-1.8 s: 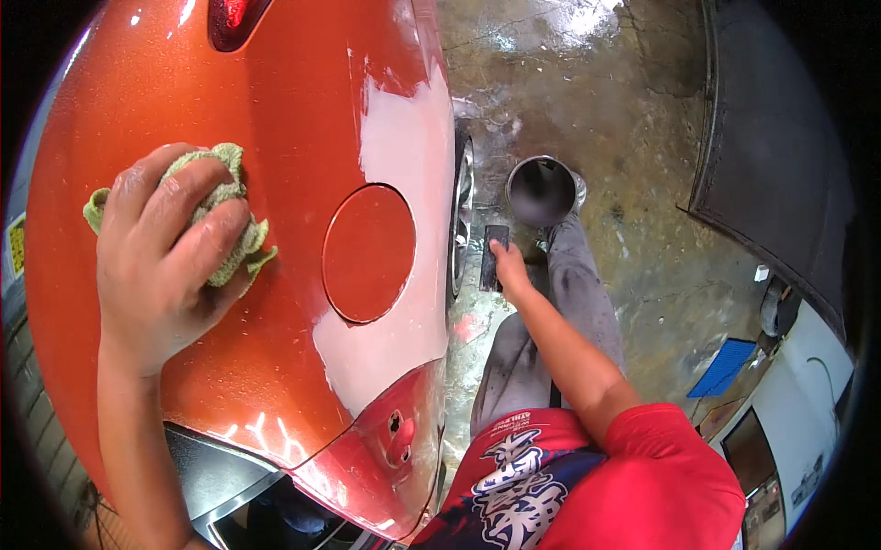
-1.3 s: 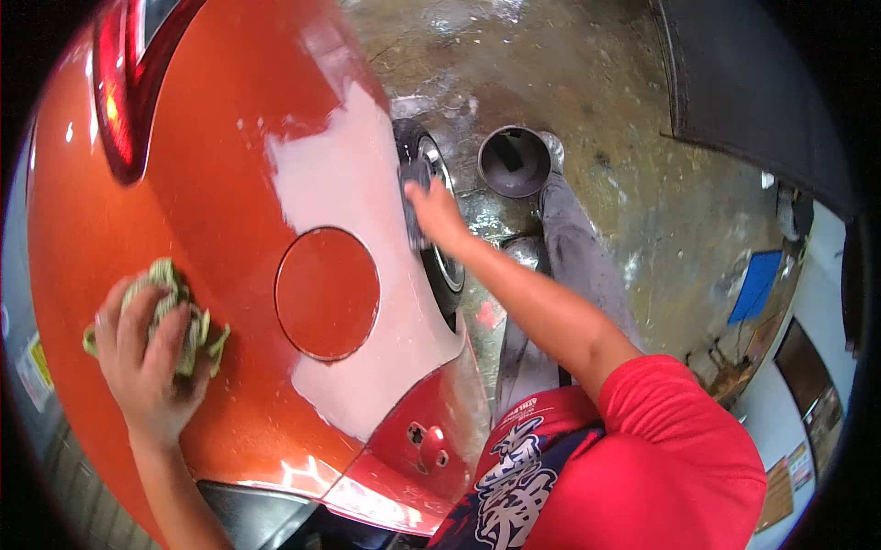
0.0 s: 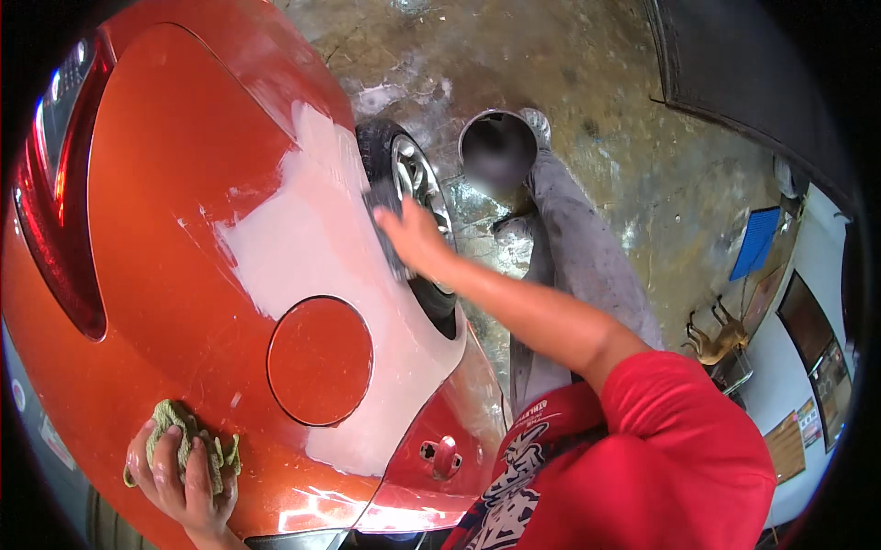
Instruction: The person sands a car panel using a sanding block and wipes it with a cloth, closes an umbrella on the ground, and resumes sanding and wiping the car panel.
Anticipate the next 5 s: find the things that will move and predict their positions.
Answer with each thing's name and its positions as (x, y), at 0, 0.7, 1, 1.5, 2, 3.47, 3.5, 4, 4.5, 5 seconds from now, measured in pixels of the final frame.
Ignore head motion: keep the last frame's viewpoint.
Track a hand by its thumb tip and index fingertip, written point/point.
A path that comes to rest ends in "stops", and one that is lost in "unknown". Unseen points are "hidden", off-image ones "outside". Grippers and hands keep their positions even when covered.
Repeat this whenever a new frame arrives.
green cloth: (183, 443) (180, 457) (179, 451) (179, 451) (182, 448) (186, 456) (185, 452) (187, 444) (190, 435) (193, 426)
dark rectangular sanding block: (390, 231) (373, 164) (386, 174) (383, 166) (393, 224) (389, 202) (386, 179) (388, 180) (410, 262) (403, 258)
left hand: (215, 462)/(189, 439) (217, 463)/(185, 450) (201, 462)/(186, 447) (204, 462)/(183, 440) (209, 464)/(184, 439) (210, 464)/(181, 446) (211, 458)/(181, 444) (211, 448)/(187, 442) (212, 451)/(185, 446) (225, 447)/(196, 446)
right hand: (380, 210)/(392, 208) (364, 150)/(383, 154) (368, 159)/(386, 161) (371, 156)/(387, 160) (385, 207)/(393, 202) (374, 187)/(385, 186) (369, 164)/(383, 167) (376, 177)/(392, 184) (390, 233)/(399, 231) (385, 232)/(395, 228)

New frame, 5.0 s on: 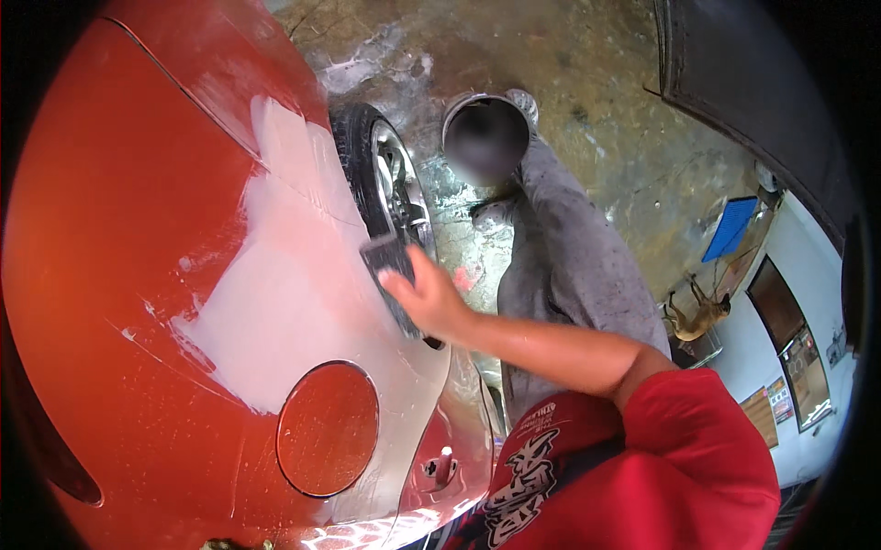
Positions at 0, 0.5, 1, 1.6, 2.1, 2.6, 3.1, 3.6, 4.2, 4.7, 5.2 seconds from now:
green cloth: (231, 544) (229, 545) (228, 543) (229, 547) (227, 543) (230, 544) (228, 545) (208, 536) (376, 377) (298, 165) (405, 126)
dark rectangular sanding block: (396, 285) (366, 213) (352, 169) (362, 240) (364, 167) (383, 253) (400, 297) (448, 209) (529, 189) (506, 93) (461, 26)
left hand: (266, 549)/outside outside outside outside (262, 548)/outside (267, 549)/outside outside (212, 546)/(201, 548) (399, 376)/(399, 362) (339, 133)/(343, 103) (446, 110)/(440, 96)
right hand: (376, 258)/(384, 247) (349, 187)/(364, 185) (337, 158)/(359, 164) (343, 196)/(362, 194) (352, 159)/(371, 162) (368, 231)/(377, 220) (381, 265)/(384, 251) (434, 187)/(441, 184) (516, 179)/(518, 178) (493, 80)/(491, 83) (451, 17)/(446, 19)

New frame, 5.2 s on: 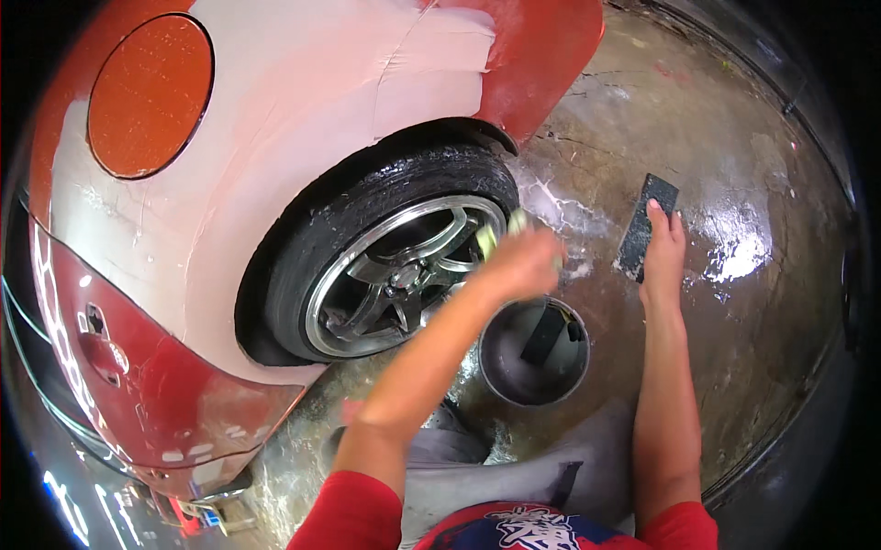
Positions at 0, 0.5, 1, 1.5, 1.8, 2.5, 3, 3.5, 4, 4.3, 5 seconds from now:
green cloth: (509, 242) (530, 348) (536, 348) (536, 348) (536, 348) (536, 348) (536, 348) (536, 348) (536, 348) (552, 337) hidden
dark rectangular sanding block: (647, 227) (592, 243) (562, 234) (557, 238) (566, 237) (559, 241) (568, 238) (578, 237) (576, 233) (581, 237) (604, 244)
left hand: (547, 274)/(558, 263) (545, 374)/(544, 378) (351, 185)/(351, 151) (462, 142)/(485, 87) (454, 150)/(479, 93) (328, 215)/(347, 140) (258, 297)/(245, 244) (331, 256)/(279, 216) (550, 294)/(541, 286) (552, 363)/(543, 347) (570, 374)/(554, 368)
right hand: (651, 205)/(644, 210) (590, 216)/(586, 222) (561, 215)/(564, 223) (551, 218)/(554, 223) (562, 218)/(565, 225) (553, 223)/(557, 228) (563, 220)/(568, 229) (573, 220)/(577, 223) (571, 216)/(572, 221) (571, 219)/(575, 225) (587, 220)/(591, 230)

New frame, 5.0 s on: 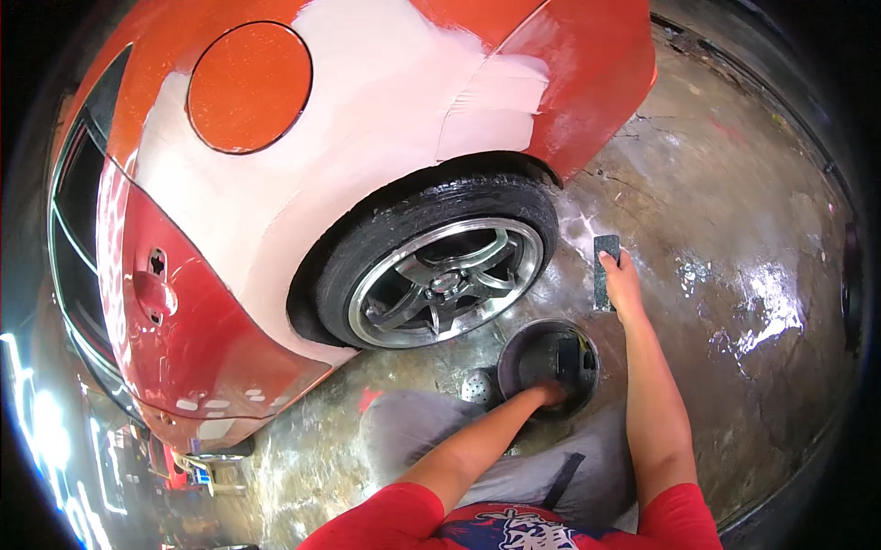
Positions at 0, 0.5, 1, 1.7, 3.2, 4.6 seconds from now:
green cloth: hidden hidden (512, 395) (89, 68) (104, 71) (107, 68)
dark rectangular sanding block: (606, 272) (570, 320) (502, 282) (349, 205) (318, 235) (271, 267)
left hand: (562, 395)/(547, 389) (544, 415)/(539, 406) (520, 426)/(523, 394) (81, 97)/(105, 49) (94, 95)/(108, 61) (100, 85)/(112, 55)
right hand: (592, 248)/(595, 258) (592, 308)/(594, 320) (555, 400)/(538, 395) (364, 179)/(384, 197) (318, 223)/(345, 239) (281, 252)/(323, 240)

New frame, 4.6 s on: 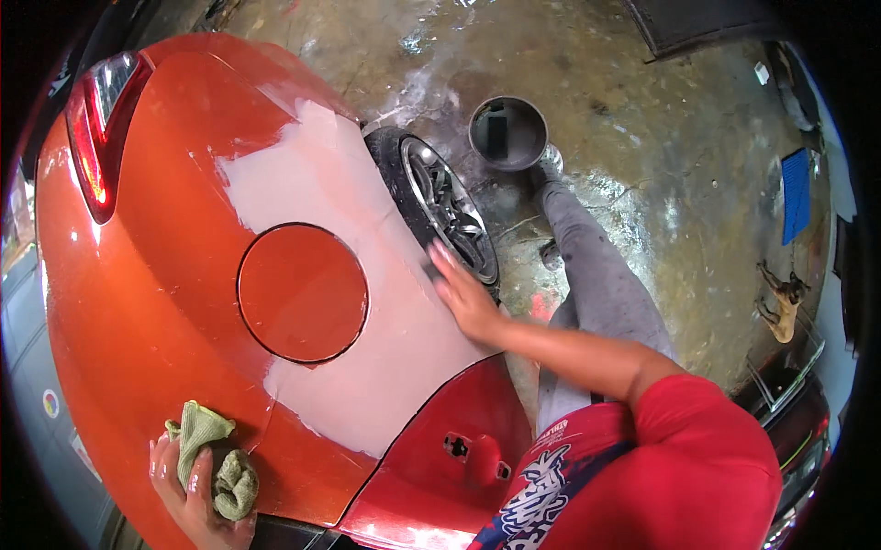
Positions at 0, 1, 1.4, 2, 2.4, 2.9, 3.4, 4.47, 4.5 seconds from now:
dark rectangular sanding block: (443, 282) (403, 184) (417, 222) (398, 184) (397, 179) (402, 190) (400, 237) (407, 231) (400, 201)
right hand: (432, 272)/(426, 235) (398, 192)/(395, 162) (409, 222)/(405, 189) (395, 200)/(392, 169) (395, 189)/(393, 159) (398, 201)/(395, 172) (402, 239)/(396, 206) (413, 252)/(404, 216) (399, 216)/(392, 183)

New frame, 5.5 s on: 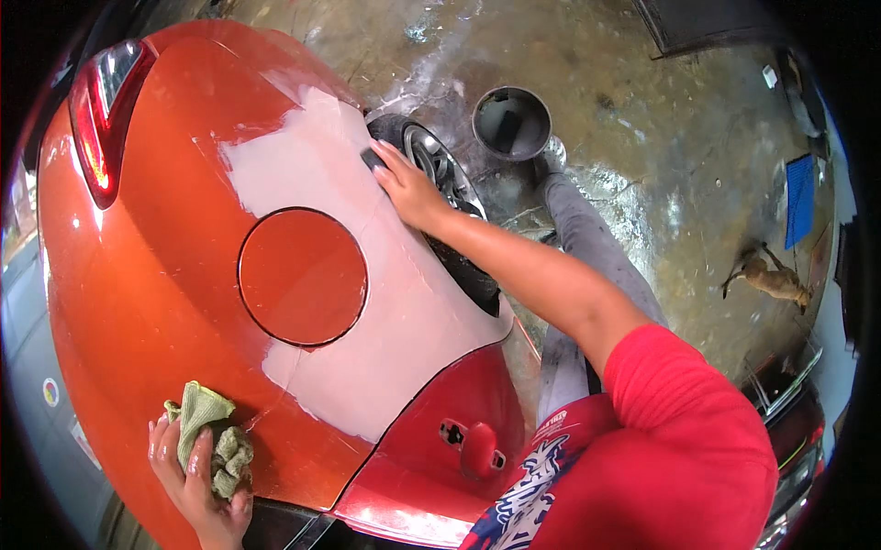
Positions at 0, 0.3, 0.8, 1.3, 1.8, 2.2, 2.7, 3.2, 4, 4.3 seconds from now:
green cloth: (213, 436) (214, 438) (214, 441) (214, 429) (212, 435) (214, 439) (218, 444) (218, 444) (216, 453) (209, 462)
dark rectangular sanding block: (384, 173) (425, 282) (413, 247) (415, 199) (388, 167) (407, 212) (384, 193) (368, 160) (375, 169) (393, 220)
right hand: (385, 192)/(381, 162) (419, 278)/(411, 241) (407, 244)/(401, 208) (404, 207)/(400, 176) (389, 187)/(385, 157) (405, 217)/(400, 185) (379, 202)/(375, 170) (361, 158)/(357, 134) (371, 203)/(371, 152) (388, 239)/(385, 183)

